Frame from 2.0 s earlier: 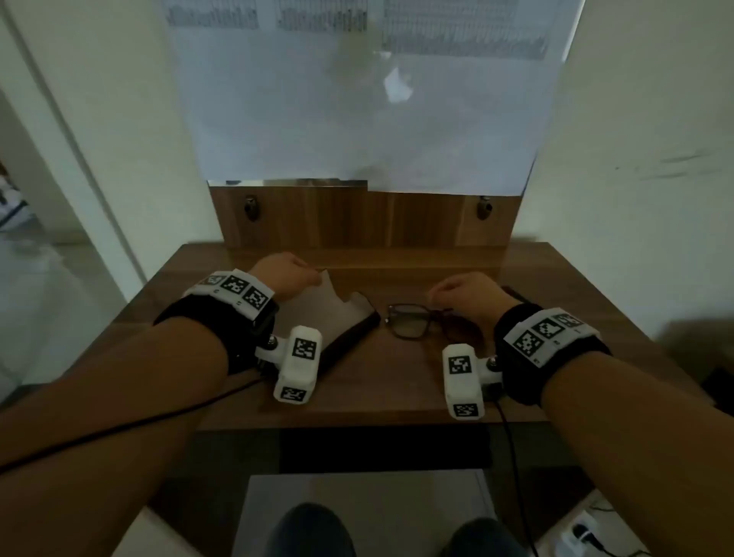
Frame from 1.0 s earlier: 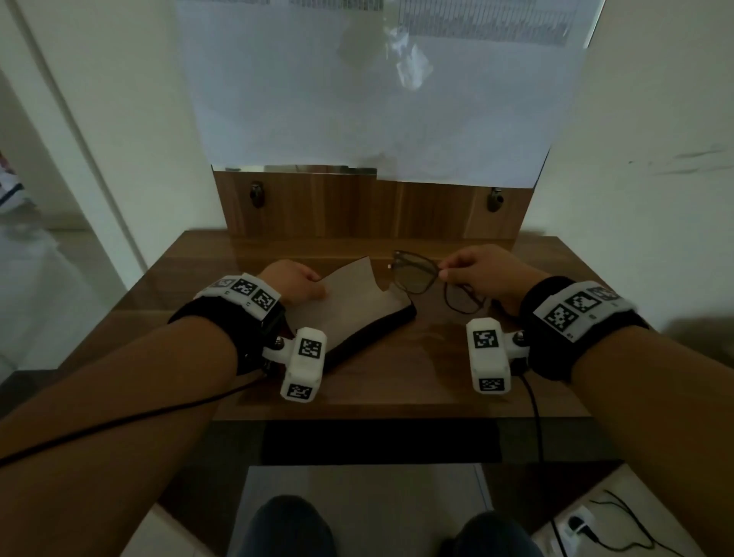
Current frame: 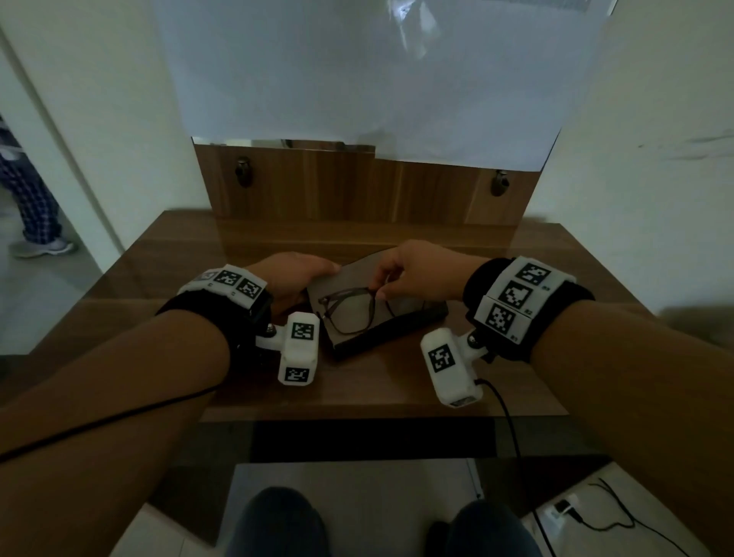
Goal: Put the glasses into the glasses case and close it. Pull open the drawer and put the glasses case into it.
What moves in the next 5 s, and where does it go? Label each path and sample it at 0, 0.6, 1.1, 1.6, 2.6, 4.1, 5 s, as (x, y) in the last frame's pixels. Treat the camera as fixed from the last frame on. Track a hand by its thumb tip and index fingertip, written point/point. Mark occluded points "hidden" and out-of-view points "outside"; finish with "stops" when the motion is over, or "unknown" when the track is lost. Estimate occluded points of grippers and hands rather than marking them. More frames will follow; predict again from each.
black folding glasses case: (373, 310) (379, 309) (386, 318) (396, 316) (405, 328) (391, 346) (391, 346)
wooden drawer with black front: (367, 440) (367, 440) (367, 440) (367, 440) (367, 440) (380, 414) (375, 484)
left hand: (336, 268)/(344, 274) (349, 272)/(346, 272) (374, 308)/(372, 286) (388, 343)/(377, 302) (414, 333)/(407, 322) (435, 428)/(448, 419) (437, 535)/(426, 490)
right hand: (377, 292)/(370, 290) (395, 281)/(387, 267) (420, 280)/(416, 264) (434, 311)/(429, 292) (454, 322)/(445, 325) (502, 460)/(435, 456) (579, 413)/(517, 421)

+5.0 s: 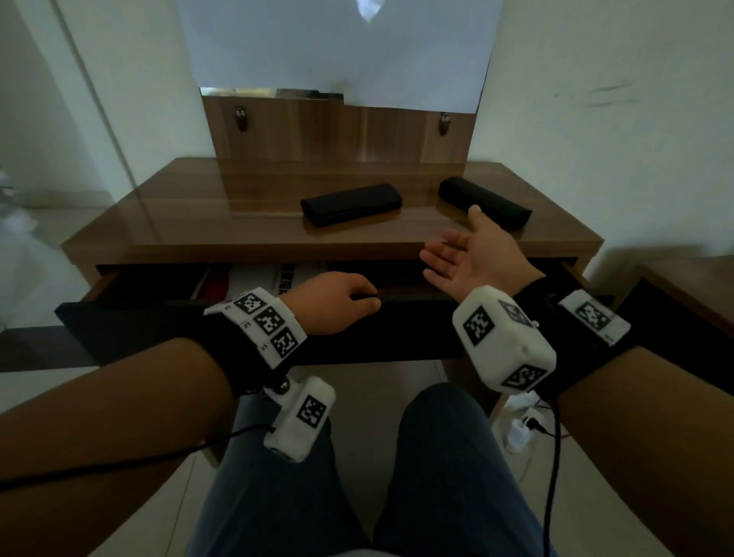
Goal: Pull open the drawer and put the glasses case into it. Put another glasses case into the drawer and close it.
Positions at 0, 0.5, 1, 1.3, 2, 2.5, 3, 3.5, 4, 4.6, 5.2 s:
black folding glasses case: (351, 204) (351, 204) (354, 198) (351, 203) (374, 201) (427, 253) (427, 294) (418, 293) (424, 288) (430, 291) (430, 291)
wooden drawer with black front: (350, 331) (361, 372) (374, 405) stops
left hand: (381, 299)/(378, 293) (385, 322)/(383, 325) (342, 216)/(324, 189) (330, 222)/(296, 193) (348, 211)/(331, 187) (400, 213)/(369, 251) (405, 292)/(386, 298) (395, 292)/(379, 297) (400, 286)/(395, 295) (437, 216)/(444, 223) (433, 203)/(435, 209)
right hand: (465, 207)/(435, 234) (434, 193)/(427, 210) (404, 169)/(406, 187) (392, 158)/(406, 181) (405, 175)/(409, 187) (458, 233)/(468, 257) (458, 275)/(462, 284) (447, 279)/(453, 287) (449, 261)/(451, 269) (486, 219)/(519, 203) (493, 207)/(515, 201)

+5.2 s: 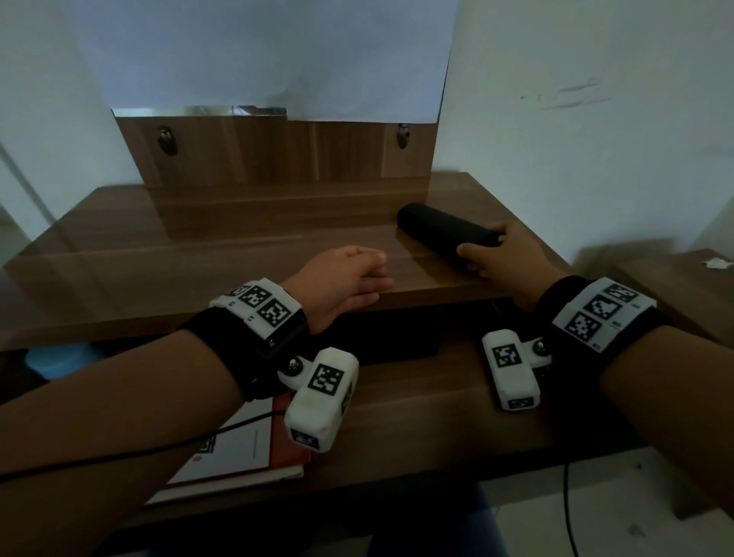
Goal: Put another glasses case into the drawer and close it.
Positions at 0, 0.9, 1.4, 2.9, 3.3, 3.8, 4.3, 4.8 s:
black glasses case: (452, 234) (411, 307) (395, 380) (360, 398) hidden hidden hidden hidden
wooden drawer with black front: (344, 471) (344, 471) (344, 471) (321, 505) (327, 477) (304, 427) (300, 398) (299, 367)
left hand: (384, 255)/(389, 257) (363, 316)/(370, 336) (353, 369)/(338, 380) (390, 525)/(394, 496) (388, 476)/(376, 469) (367, 397)/(362, 379) (357, 357)/(342, 290) (352, 338)/(338, 297)
right hand: (456, 247)/(481, 235) (462, 282)/(446, 274) (437, 363)/(441, 366) (366, 374)/(371, 379) (359, 385)/(362, 399) (351, 367)/(348, 348) (354, 347)/(372, 281) (358, 341)/(372, 274)

